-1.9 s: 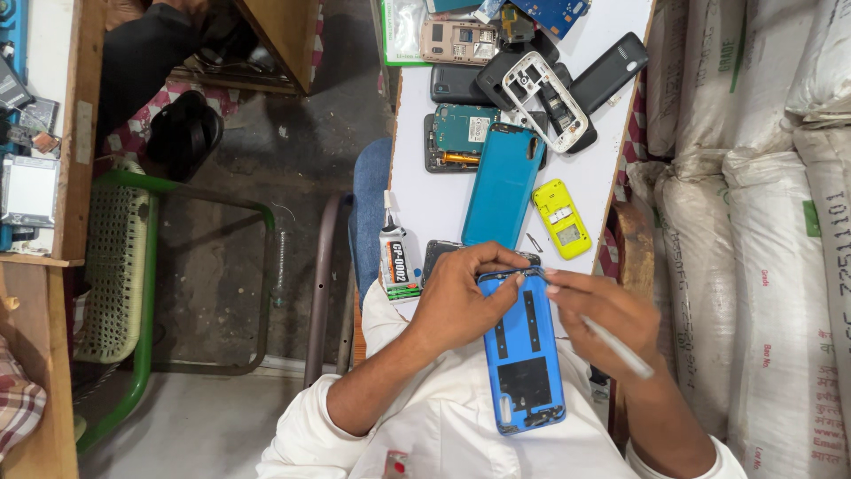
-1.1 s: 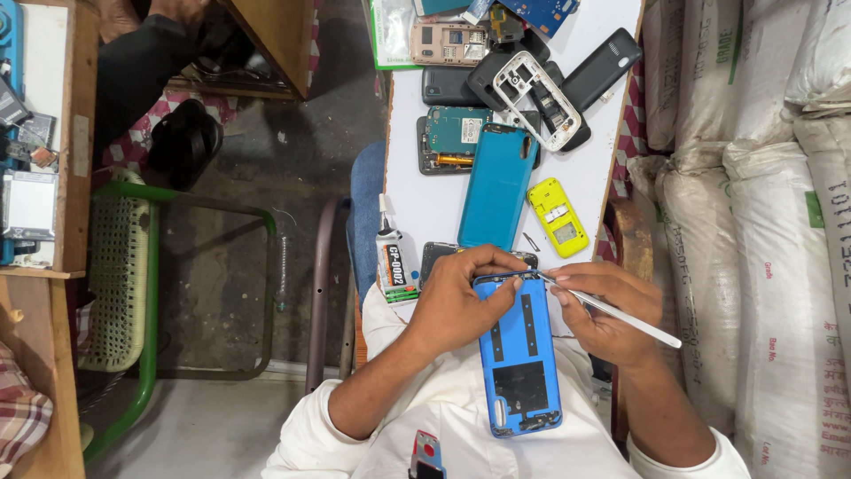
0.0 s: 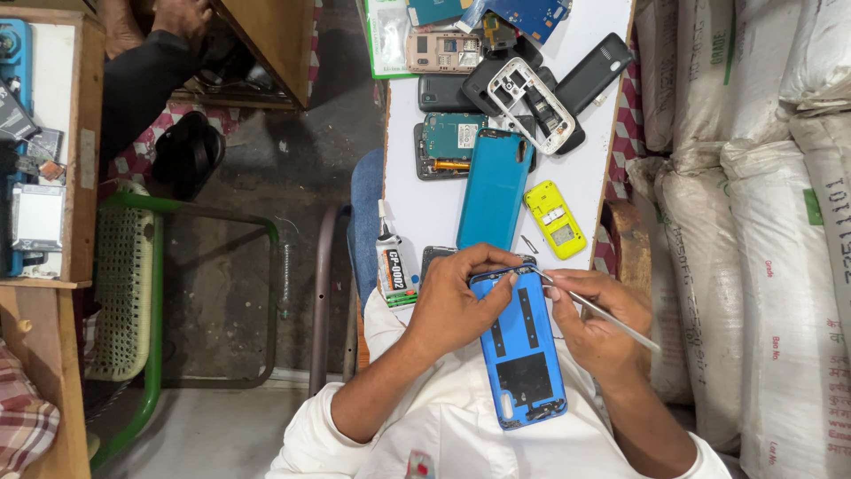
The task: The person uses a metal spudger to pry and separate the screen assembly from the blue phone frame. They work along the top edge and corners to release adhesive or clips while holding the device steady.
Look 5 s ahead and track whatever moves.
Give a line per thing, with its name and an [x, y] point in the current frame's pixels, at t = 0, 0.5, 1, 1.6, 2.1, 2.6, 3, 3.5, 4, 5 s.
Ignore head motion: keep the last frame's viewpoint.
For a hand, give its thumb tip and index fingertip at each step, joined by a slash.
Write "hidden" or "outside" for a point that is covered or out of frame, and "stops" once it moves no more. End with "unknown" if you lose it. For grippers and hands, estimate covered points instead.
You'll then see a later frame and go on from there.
metal spudger: [598, 311] [593, 320] [594, 322] [600, 322] [609, 341] [598, 334] [600, 333] [605, 318] stops
right hand: [553, 289]/[557, 280] [555, 296]/[564, 294] [557, 296]/[563, 295] [560, 296]/[570, 290] [577, 306]/[590, 302] [565, 301]/[572, 296] [565, 299]/[571, 294] [567, 291]/[572, 290] [571, 288]/[574, 290] [574, 294]/[580, 291]

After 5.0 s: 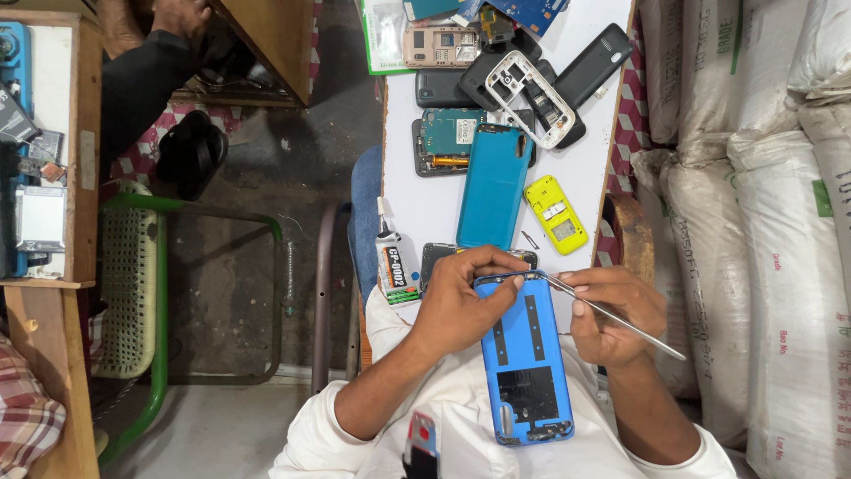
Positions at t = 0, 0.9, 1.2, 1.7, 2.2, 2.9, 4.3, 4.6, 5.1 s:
metal spudger: [613, 317] [611, 304] [610, 295] [608, 291] [610, 292] [613, 279] [608, 312] [608, 304] [606, 297]
right hand: [576, 293]/[582, 291] [561, 285]/[568, 282] [560, 281]/[570, 280] [561, 281]/[574, 280] [563, 280]/[576, 279] [571, 270]/[579, 265] [557, 280]/[572, 277] [553, 281]/[569, 274] [552, 281]/[563, 277]

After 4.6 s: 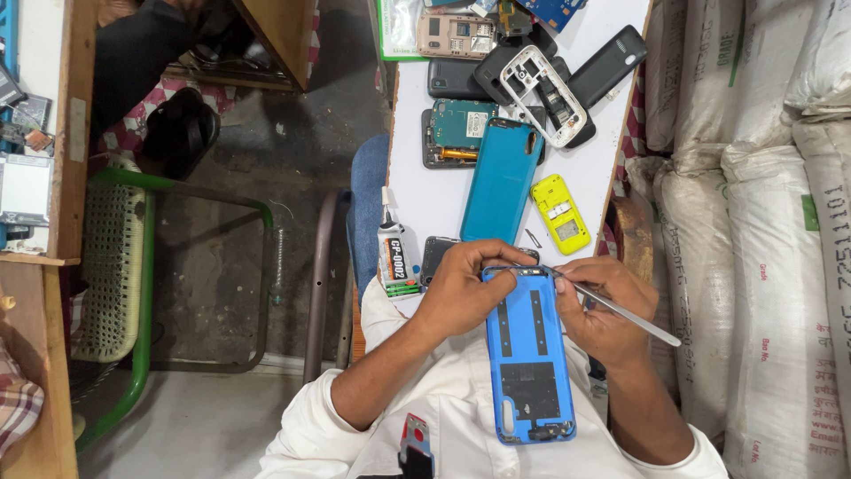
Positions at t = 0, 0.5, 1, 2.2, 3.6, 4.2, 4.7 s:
metal spudger: [610, 305] [608, 298] [602, 305] [608, 288] [612, 277] [610, 291] [611, 290]
right hand: [556, 280]/[572, 273] [555, 280]/[567, 276] [554, 284]/[562, 283] [563, 279]/[575, 278] [574, 271]/[578, 265] [560, 276]/[568, 273] [564, 275]/[572, 276]

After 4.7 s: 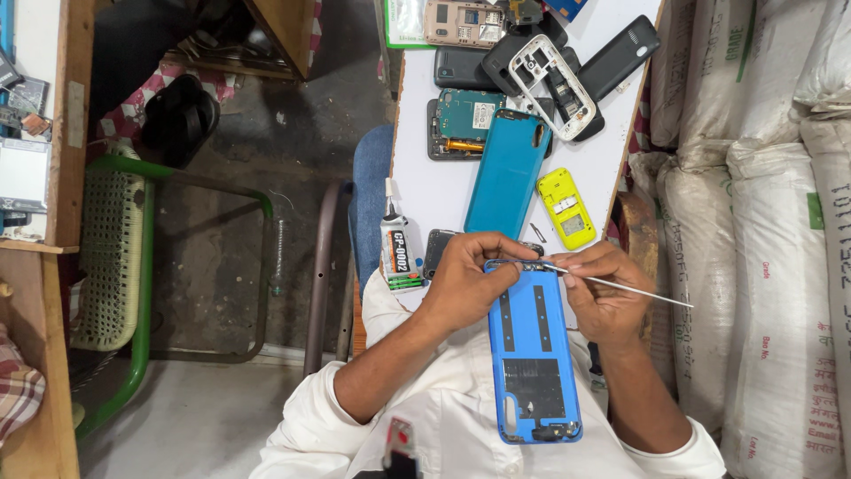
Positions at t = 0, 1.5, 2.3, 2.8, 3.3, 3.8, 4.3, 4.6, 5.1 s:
metal spudger: [616, 286] [624, 296] [624, 280] [611, 255] [617, 258] [623, 284] [618, 290] [617, 277] [612, 292]
right hand: [567, 270]/[576, 271] [569, 274]/[573, 272] [572, 270]/[578, 268] [572, 263]/[582, 255] [573, 262]/[580, 255] [568, 274]/[574, 270] [557, 272]/[568, 268] [566, 266]/[573, 265] [556, 275]/[568, 275]

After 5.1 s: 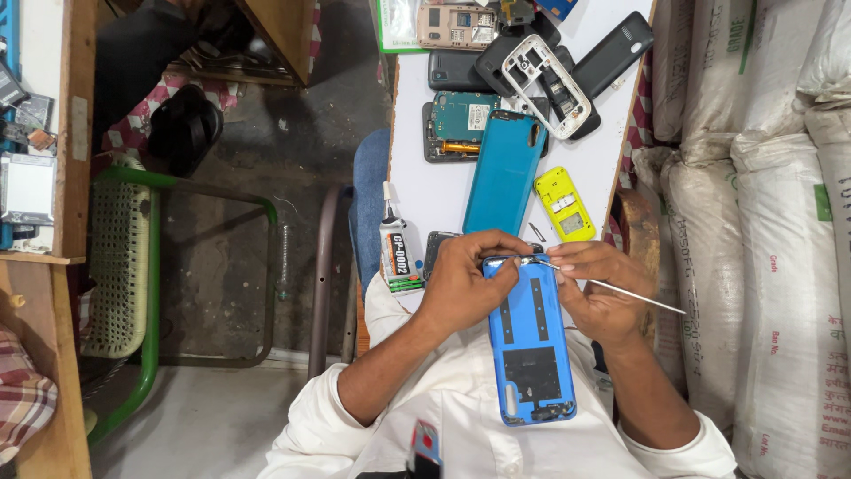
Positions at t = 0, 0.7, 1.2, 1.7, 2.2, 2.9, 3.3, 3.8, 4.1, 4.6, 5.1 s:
metal spudger: [610, 287] [630, 277] [624, 274] [621, 271] [615, 294] [614, 300] [604, 313] [606, 282] [604, 301] [604, 320] [596, 308]
right hand: [555, 271]/[566, 271] [578, 264]/[587, 259] [570, 263]/[574, 258] [571, 261]/[577, 255] [556, 267]/[566, 262] [554, 276]/[569, 267] [549, 275]/[565, 271] [557, 265]/[568, 259] [554, 274]/[566, 263] [557, 278]/[574, 274] [545, 275]/[562, 265]

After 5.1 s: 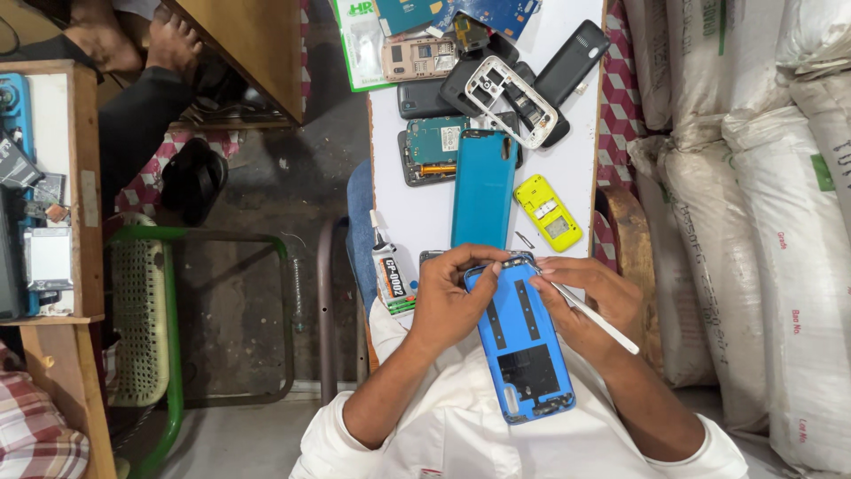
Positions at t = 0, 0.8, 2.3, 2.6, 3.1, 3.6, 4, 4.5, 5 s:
metal spudger: [586, 310] [599, 286] [600, 292] [602, 302] [595, 298] [590, 297] [594, 301] [593, 309] [589, 317]
left hand: [498, 266]/[505, 257] [503, 267]/[509, 256] [502, 268]/[508, 257] [504, 268]/[509, 256] [502, 268]/[510, 255] [514, 267]/[534, 251] [521, 278]/[540, 257] [517, 275]/[528, 262] [514, 272]/[521, 265]
right hand: [534, 282]/[548, 271] [559, 272]/[568, 263] [557, 275]/[565, 267] [555, 278]/[565, 269] [552, 281]/[564, 277] [550, 283]/[560, 279] [547, 286]/[561, 281] [545, 283]/[557, 285] [546, 293]/[557, 289]

